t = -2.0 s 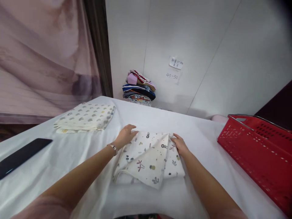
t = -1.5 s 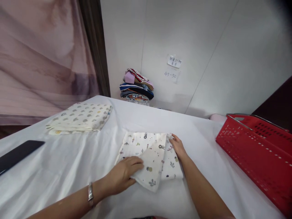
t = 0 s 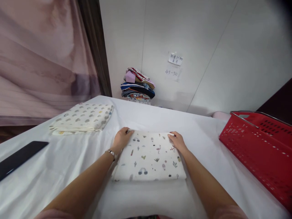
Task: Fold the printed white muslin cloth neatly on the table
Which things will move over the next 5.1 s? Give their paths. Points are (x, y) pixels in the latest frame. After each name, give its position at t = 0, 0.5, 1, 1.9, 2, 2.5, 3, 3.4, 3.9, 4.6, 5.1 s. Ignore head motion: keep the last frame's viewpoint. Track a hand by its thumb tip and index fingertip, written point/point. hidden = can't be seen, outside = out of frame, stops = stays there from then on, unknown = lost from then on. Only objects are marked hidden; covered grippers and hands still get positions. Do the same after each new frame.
white muslin cloth with small mixed prints: (150, 155) (150, 155) (147, 156) (150, 156) (151, 154) (149, 155) (148, 155) (151, 167) (156, 119) (149, 142) (149, 141)
left hand: (133, 132)/(131, 134) (134, 132)/(133, 132) (134, 132)/(132, 133) (142, 139)/(142, 132) (142, 138)/(142, 132) (143, 133)/(143, 133) (143, 133)/(143, 133) (138, 141)/(144, 135) (132, 124)/(137, 119) (131, 159)/(138, 153) (148, 156)/(150, 155)
right hand: (169, 135)/(169, 134) (169, 135)/(168, 132) (142, 149)/(141, 136) (169, 133)/(169, 130) (172, 134)/(172, 130) (163, 138)/(162, 132) (164, 139)/(163, 135) (169, 148)/(167, 140) (179, 128)/(171, 118) (174, 159)/(165, 155) (157, 156)/(153, 155)

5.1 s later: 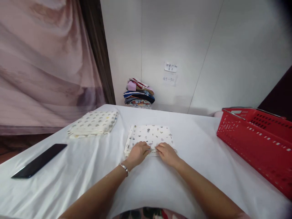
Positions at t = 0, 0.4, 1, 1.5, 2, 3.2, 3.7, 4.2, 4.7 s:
left hand: (150, 150)/(151, 150) (150, 150)/(151, 150) (149, 147)/(150, 150) (150, 151)/(151, 148) (150, 149)/(150, 150) (125, 155)/(125, 154) (125, 155)/(126, 154) (125, 155)/(125, 159) (125, 153)/(127, 156)
right hand: (158, 151)/(155, 151) (159, 151)/(156, 149) (158, 151)/(156, 149) (159, 150)/(157, 152) (159, 151)/(157, 152) (160, 152)/(157, 152) (144, 151)/(143, 153) (131, 150)/(130, 152) (129, 154)/(130, 154)

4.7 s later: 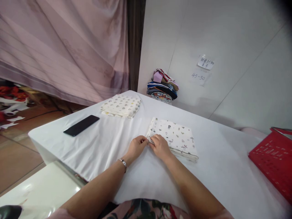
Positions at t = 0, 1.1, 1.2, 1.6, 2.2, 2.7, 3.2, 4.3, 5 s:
left hand: (147, 141)/(147, 144) (148, 141)/(146, 142) (148, 141)/(145, 143) (148, 140)/(147, 141) (150, 140)/(148, 139) (148, 142)/(150, 141) (147, 142)/(149, 140) (148, 142)/(146, 135) (148, 135)/(146, 135)
right hand: (149, 143)/(150, 143) (154, 138)/(152, 138) (154, 138)/(152, 139) (152, 140)/(150, 139) (154, 137)/(152, 137) (151, 143)/(149, 138) (153, 140)/(149, 137) (154, 140)/(149, 137) (151, 144)/(147, 141)

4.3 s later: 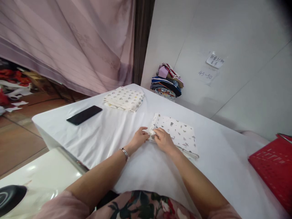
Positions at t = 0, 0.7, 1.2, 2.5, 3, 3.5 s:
white muslin cloth with small mixed prints: (174, 133) (173, 135) (170, 133) (171, 134) (170, 128) (171, 139)
left hand: (149, 136)/(148, 129) (150, 130)/(148, 130) (150, 133)/(147, 130) (150, 133)/(148, 129) unknown

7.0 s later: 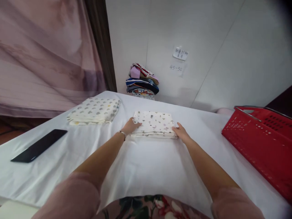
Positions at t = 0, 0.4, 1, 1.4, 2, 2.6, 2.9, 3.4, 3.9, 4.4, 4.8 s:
left hand: (141, 123)/(133, 118) (137, 127)/(134, 121) (152, 132)/(153, 132) (151, 130)/(152, 132) (151, 129)/(151, 132) (151, 129)/(151, 132) (152, 131)/(154, 129) (152, 132)/(154, 131) (146, 133)/(152, 130) (146, 134)/(149, 133) (140, 134)/(142, 133)
right hand: (173, 127)/(177, 122) (175, 131)/(175, 127) (165, 133)/(162, 133) (165, 132)/(162, 132) (165, 132)/(162, 131) (164, 131)/(162, 132) (165, 132)/(162, 132) (165, 133)/(163, 133) (168, 133)/(164, 132) (168, 134)/(165, 134) (171, 136)/(166, 134)

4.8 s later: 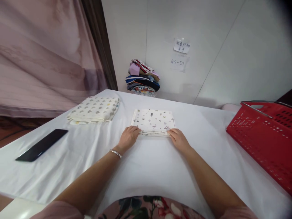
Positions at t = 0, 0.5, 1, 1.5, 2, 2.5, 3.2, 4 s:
left hand: (139, 133)/(141, 132) (138, 132)/(140, 132) (137, 132)/(139, 132) (138, 134)/(138, 134) (135, 132)/(137, 132) (135, 132)/(138, 132) (144, 136)/(148, 130) (144, 137)/(148, 130)
right hand: (171, 135)/(166, 133) (166, 133)/(162, 132) (151, 132)/(149, 132) (151, 133)/(149, 134) (150, 133)/(148, 133) (150, 133)/(148, 133) (184, 135)/(181, 133) (172, 130)/(177, 133)

